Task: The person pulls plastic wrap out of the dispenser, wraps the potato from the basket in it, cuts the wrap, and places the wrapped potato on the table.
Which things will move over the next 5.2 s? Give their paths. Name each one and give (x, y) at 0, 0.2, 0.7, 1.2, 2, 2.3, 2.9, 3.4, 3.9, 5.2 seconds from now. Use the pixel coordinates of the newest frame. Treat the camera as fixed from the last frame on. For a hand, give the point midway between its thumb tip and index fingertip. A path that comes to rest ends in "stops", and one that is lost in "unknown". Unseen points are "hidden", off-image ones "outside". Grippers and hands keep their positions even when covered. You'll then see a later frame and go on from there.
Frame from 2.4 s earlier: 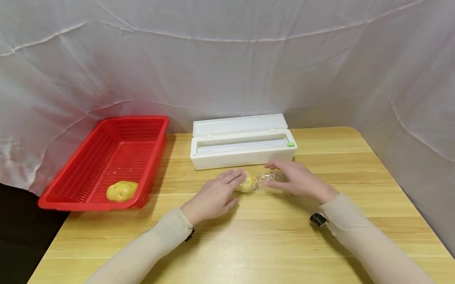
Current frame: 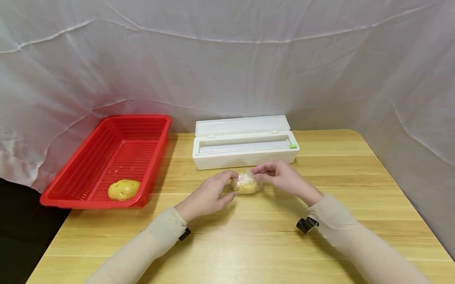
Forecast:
yellow potato in plastic wrap: (246, 184) (247, 184) (247, 184) (247, 184) (245, 184) (243, 184) (243, 182) (244, 180) (245, 179) (304, 169)
right hand: (256, 175) (254, 177) (250, 178) (251, 177) (249, 185) (250, 184) (249, 184) (248, 180) (247, 181) (310, 162)

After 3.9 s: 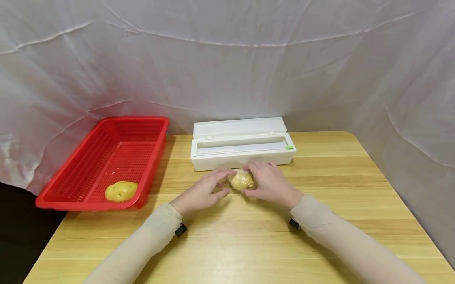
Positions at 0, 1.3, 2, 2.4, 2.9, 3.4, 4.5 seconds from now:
yellow potato in plastic wrap: (242, 180) (300, 169) (328, 162) stops
left hand: (235, 182) (231, 186) (228, 186) (227, 187) unknown
right hand: (245, 182) (306, 162) (335, 158) stops

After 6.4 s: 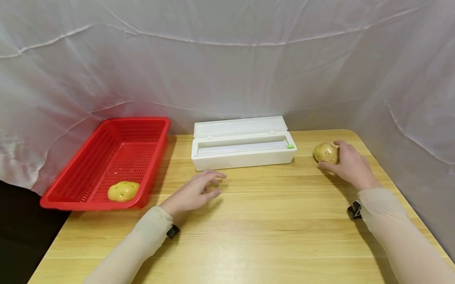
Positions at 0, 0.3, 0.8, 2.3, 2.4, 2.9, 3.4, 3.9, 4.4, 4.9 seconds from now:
left hand: (225, 185) (225, 185) (225, 185) (225, 185) (225, 185) (226, 185) (226, 184) (224, 183) (206, 163) (200, 157)
right hand: (328, 153) (325, 153) (322, 154) (341, 150) (338, 151) (330, 160) (328, 159) (322, 153) (299, 149) (290, 150)

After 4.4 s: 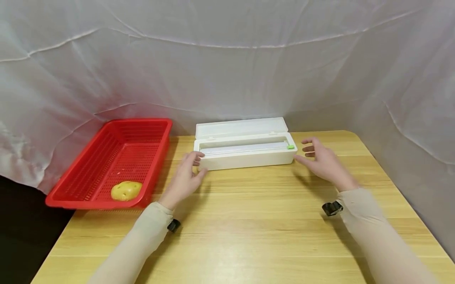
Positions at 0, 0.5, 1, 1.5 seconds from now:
left hand: (208, 163) (202, 157) (202, 154) (215, 149)
right hand: (299, 149) (290, 151) (291, 153) (284, 150)

